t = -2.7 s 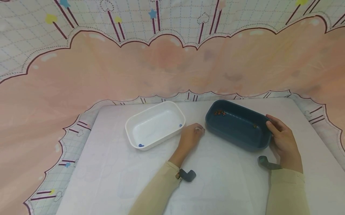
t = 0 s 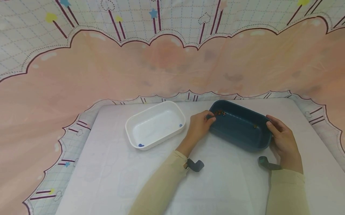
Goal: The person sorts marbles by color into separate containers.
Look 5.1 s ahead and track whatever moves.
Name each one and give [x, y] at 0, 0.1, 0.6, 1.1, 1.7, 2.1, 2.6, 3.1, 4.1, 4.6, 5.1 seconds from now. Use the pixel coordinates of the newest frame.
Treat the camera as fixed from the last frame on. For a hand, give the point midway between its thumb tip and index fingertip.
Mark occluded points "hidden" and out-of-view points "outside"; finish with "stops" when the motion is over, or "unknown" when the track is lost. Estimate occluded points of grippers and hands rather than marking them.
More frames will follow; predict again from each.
left hand: [211, 117] [211, 117] [211, 116] [206, 117] [201, 122] [199, 125] [195, 127] [195, 130] stops

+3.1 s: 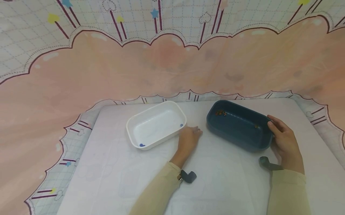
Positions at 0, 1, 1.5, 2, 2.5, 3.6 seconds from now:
small brown marble: hidden hidden hidden hidden [205, 124] [219, 116]
left hand: [196, 130] [198, 131] [198, 131] [199, 131] [201, 124] [214, 116]

